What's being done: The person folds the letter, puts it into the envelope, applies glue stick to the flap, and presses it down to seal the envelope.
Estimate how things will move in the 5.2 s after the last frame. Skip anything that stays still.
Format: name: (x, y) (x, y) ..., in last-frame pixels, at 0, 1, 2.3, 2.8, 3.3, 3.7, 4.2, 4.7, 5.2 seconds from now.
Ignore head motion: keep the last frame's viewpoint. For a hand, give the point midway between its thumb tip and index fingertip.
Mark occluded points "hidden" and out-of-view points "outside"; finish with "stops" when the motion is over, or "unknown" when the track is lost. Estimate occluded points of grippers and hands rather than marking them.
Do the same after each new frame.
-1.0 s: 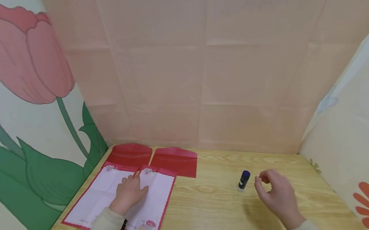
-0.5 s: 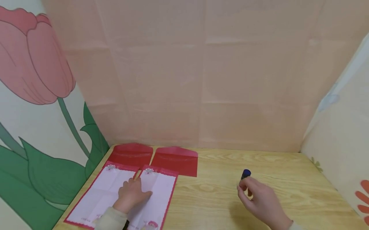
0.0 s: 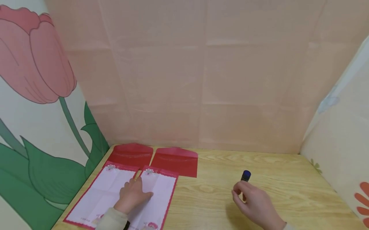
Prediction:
white letter paper with red border: (152, 200) (156, 199) (181, 197) (192, 192) (195, 190) (196, 188) (197, 188) (198, 197) (196, 202)
left hand: (152, 190) (150, 185) (173, 183) (180, 179) (181, 180) (182, 182) (182, 183) (182, 182) (185, 181)
right hand: (240, 195) (237, 199) (228, 194) (221, 187) (222, 188) (224, 187) (225, 185) (225, 184) (222, 183)

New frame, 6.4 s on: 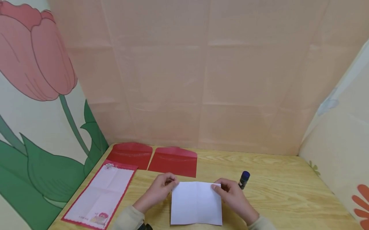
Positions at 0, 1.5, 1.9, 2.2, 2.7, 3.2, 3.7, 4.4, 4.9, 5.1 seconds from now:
white letter paper with red border: (197, 203) (190, 203) (195, 206) (198, 206) (202, 210) (203, 210) (204, 209) (205, 206) (204, 212) (203, 211)
left hand: (185, 182) (195, 185) (198, 187) (199, 185) (201, 191) (201, 193) (202, 192) (199, 192) (202, 194) (202, 193)
right hand: (219, 186) (212, 188) (208, 190) (210, 186) (210, 187) (210, 186) (211, 186) (212, 186) (206, 194) (206, 194)

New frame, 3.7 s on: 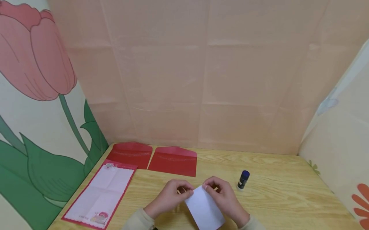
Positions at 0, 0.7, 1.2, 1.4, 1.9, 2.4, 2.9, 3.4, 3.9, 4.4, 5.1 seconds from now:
white letter paper with red border: (204, 208) (205, 205) (203, 211) (202, 211) (198, 209) (195, 209) (192, 207) (190, 200) (190, 203) (190, 198) (195, 202)
left hand: (201, 192) (198, 191) (202, 194) (202, 193) (198, 190) (196, 187) (196, 187) (190, 183) (195, 188) (191, 183) (187, 178)
right hand: (211, 185) (212, 185) (206, 194) (206, 193) (207, 194) (205, 196) (207, 197) (209, 195) (210, 195) (213, 191) (211, 195)

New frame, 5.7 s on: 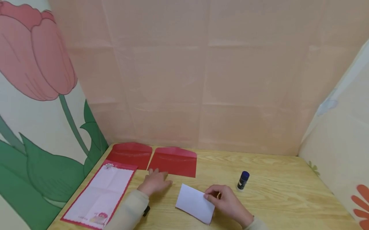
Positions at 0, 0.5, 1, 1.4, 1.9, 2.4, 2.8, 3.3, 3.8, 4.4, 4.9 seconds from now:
white letter paper with red border: (195, 204) (196, 203) (197, 203) (201, 197) (203, 192) (206, 184) (206, 185) (206, 182) (210, 169) (212, 166) (212, 163)
red envelope: (174, 162) (176, 165) (184, 174) (182, 180) (183, 187) (190, 190) (190, 191) (190, 189) (192, 188) (194, 189) (200, 196)
left hand: (177, 177) (180, 183) (184, 196) (184, 206) (189, 217) (187, 199) (184, 192) (184, 191) (184, 189) (183, 191) (188, 195)
right hand: (211, 196) (211, 195) (212, 195) (216, 189) (220, 185) (224, 180) (224, 181) (225, 179) (229, 172) stops

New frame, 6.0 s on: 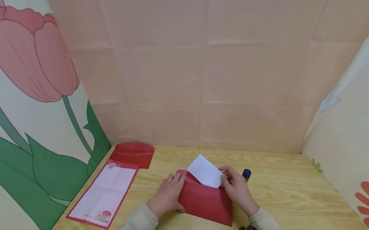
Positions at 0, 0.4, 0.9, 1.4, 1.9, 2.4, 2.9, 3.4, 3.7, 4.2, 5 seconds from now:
white letter paper with red border: (205, 172) (205, 178) (203, 180) (200, 183) hidden hidden hidden hidden hidden hidden hidden
red envelope: (205, 197) (205, 197) (204, 196) (204, 195) (204, 195) (203, 195) (204, 178) (202, 175) (201, 175) (202, 177) (203, 178)
left hand: (193, 195) (193, 196) (193, 196) (193, 196) (194, 196) (195, 195) (185, 172) (195, 181) stops
right hand: (227, 173) (226, 176) (222, 181) (218, 185) (217, 187) (217, 189) (224, 180) (222, 179) (220, 181) (218, 184) (216, 185)

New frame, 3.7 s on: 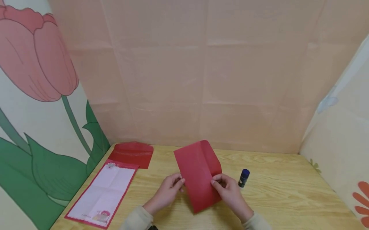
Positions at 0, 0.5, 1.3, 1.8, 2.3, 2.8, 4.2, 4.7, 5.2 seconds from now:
red envelope: (199, 175) (200, 177) (202, 178) (202, 180) (203, 182) (202, 185) (196, 187) stops
left hand: (192, 183) (191, 183) (193, 182) (192, 182) (193, 181) (192, 179) (178, 193) (188, 191) (191, 191)
right hand: (218, 181) (217, 183) (215, 185) (214, 187) (215, 186) (216, 182) (221, 198) (220, 192) (218, 191)

